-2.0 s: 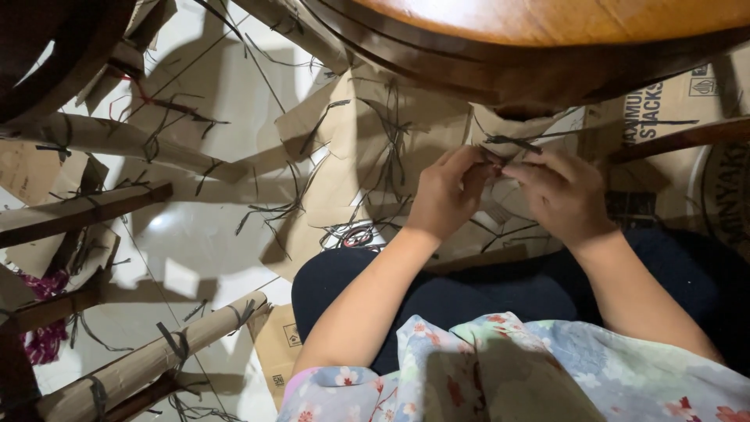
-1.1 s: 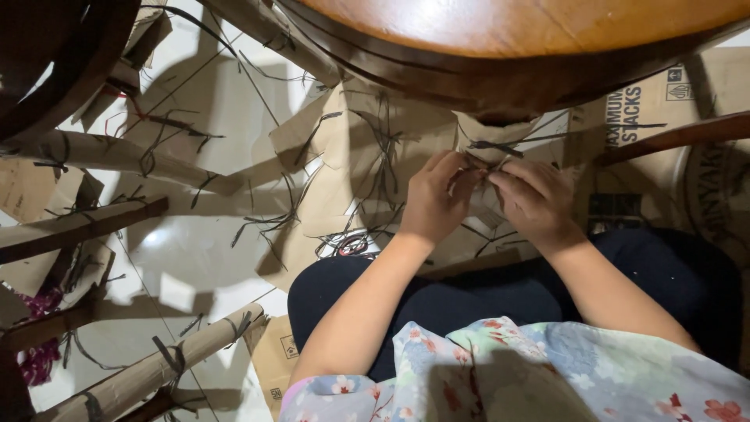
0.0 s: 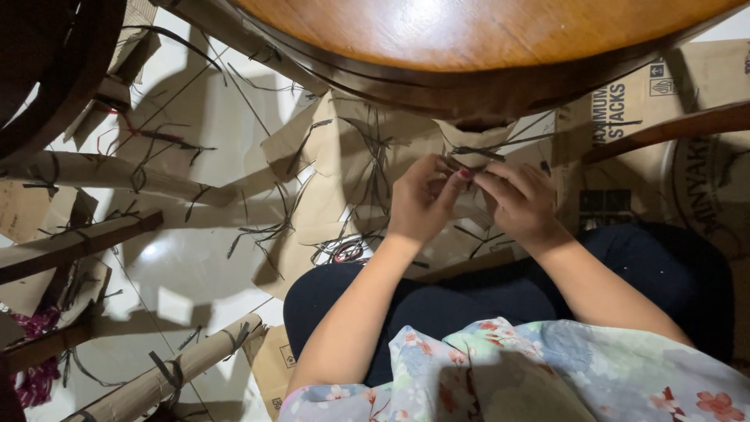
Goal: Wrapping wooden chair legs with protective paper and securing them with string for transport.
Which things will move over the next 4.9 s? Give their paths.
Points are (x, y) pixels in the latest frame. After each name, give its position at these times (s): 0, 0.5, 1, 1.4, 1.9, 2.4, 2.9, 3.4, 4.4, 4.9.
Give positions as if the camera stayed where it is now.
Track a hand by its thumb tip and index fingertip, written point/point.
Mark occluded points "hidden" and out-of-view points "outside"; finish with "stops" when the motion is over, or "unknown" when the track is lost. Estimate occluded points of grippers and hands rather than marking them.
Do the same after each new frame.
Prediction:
black plastic string: (466, 171) (465, 173) (462, 174) (470, 169) (467, 208) (447, 221) hidden hidden hidden hidden
black plastic string: hidden hidden hidden hidden hidden hidden hidden (409, 218) (490, 205) (503, 180)
left hand: (464, 177)/(459, 172) (460, 178)/(442, 159) (460, 180)/(438, 159) (444, 179)/(424, 161) (406, 216)/(411, 207) (401, 234)/(396, 226) (394, 229)/(392, 220) (403, 209)/(404, 198) (466, 208)/(473, 215) (447, 203)/(456, 202)
right hand: (487, 176)/(469, 173) (486, 172)/(478, 178) (481, 177)/(472, 177) (501, 159)/(512, 166) (517, 224)/(521, 231) (500, 223)/(493, 218) (415, 249)/(404, 235) (409, 227)/(415, 226) (498, 220)/(488, 194) (551, 164)/(551, 163)

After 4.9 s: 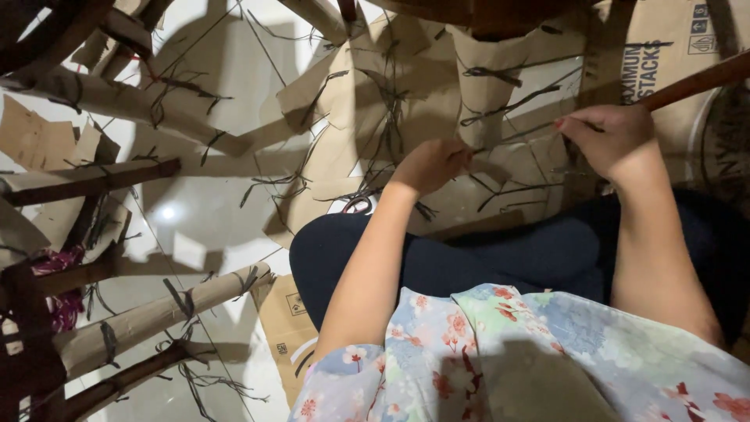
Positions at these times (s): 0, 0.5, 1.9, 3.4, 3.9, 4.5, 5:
black plastic string: (513, 137) (525, 120) (477, 117) (477, 157) (473, 152) (472, 145) (471, 157)
left hand: (454, 161)/(463, 160) (445, 170)/(452, 170) (437, 135)/(442, 133) (479, 159)/(490, 158) (470, 155)/(471, 151) (460, 146)/(452, 136) (467, 161)/(472, 167)
right hand: (564, 120)/(564, 121) (595, 91)/(610, 122) (514, 116)/(514, 115) (496, 157)/(483, 146) (491, 157)/(483, 152) (490, 163)/(488, 167) (484, 164)/(477, 159)

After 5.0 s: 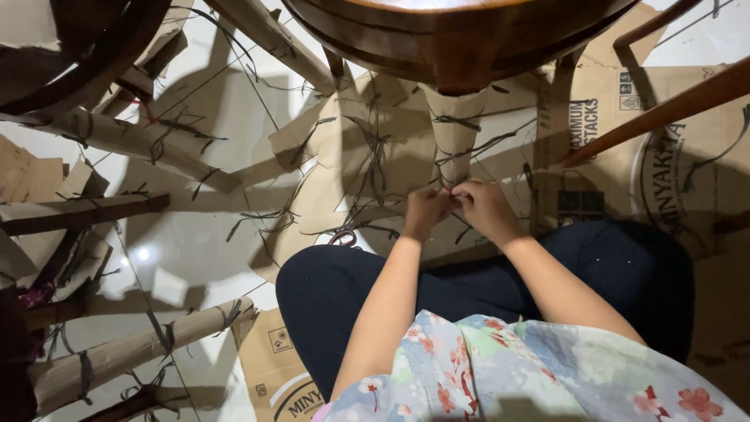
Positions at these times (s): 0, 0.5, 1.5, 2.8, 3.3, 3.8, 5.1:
black plastic string: (448, 190) (444, 190) (441, 171) (438, 182) (437, 178) (438, 174) (432, 161)
left hand: (445, 194)/(449, 200) (434, 193)/(439, 195) (424, 173)/(430, 174) (442, 179)/(442, 180) (448, 182)/(451, 186) (447, 182)/(449, 184) (444, 183)/(429, 170)
right hand: (460, 195)/(453, 192) (463, 195)/(462, 194) (473, 190)/(471, 196) (460, 196)/(463, 200) (451, 182)/(450, 180) (459, 186)/(454, 179) (456, 182)/(447, 181)

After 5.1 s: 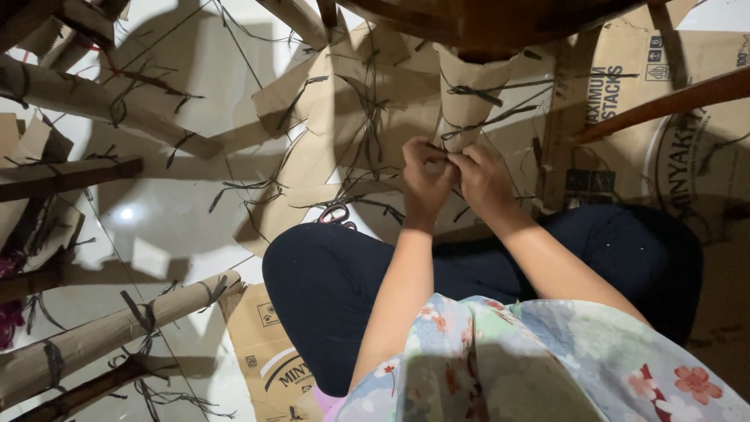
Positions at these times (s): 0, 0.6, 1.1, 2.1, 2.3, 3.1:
black plastic string: (449, 152) (446, 158) (449, 160) (432, 143) (446, 97) (446, 97)
left hand: (448, 160)/(431, 145) (446, 159)/(419, 152) (437, 161)/(420, 150) (433, 170)/(436, 158) (443, 151)/(443, 128) (482, 148)/(483, 116)
right hand: (460, 158)/(450, 157) (457, 161)/(453, 158) (463, 157)/(461, 156) (464, 134)/(476, 119) (449, 123)/(460, 110) (507, 124)/(508, 105)

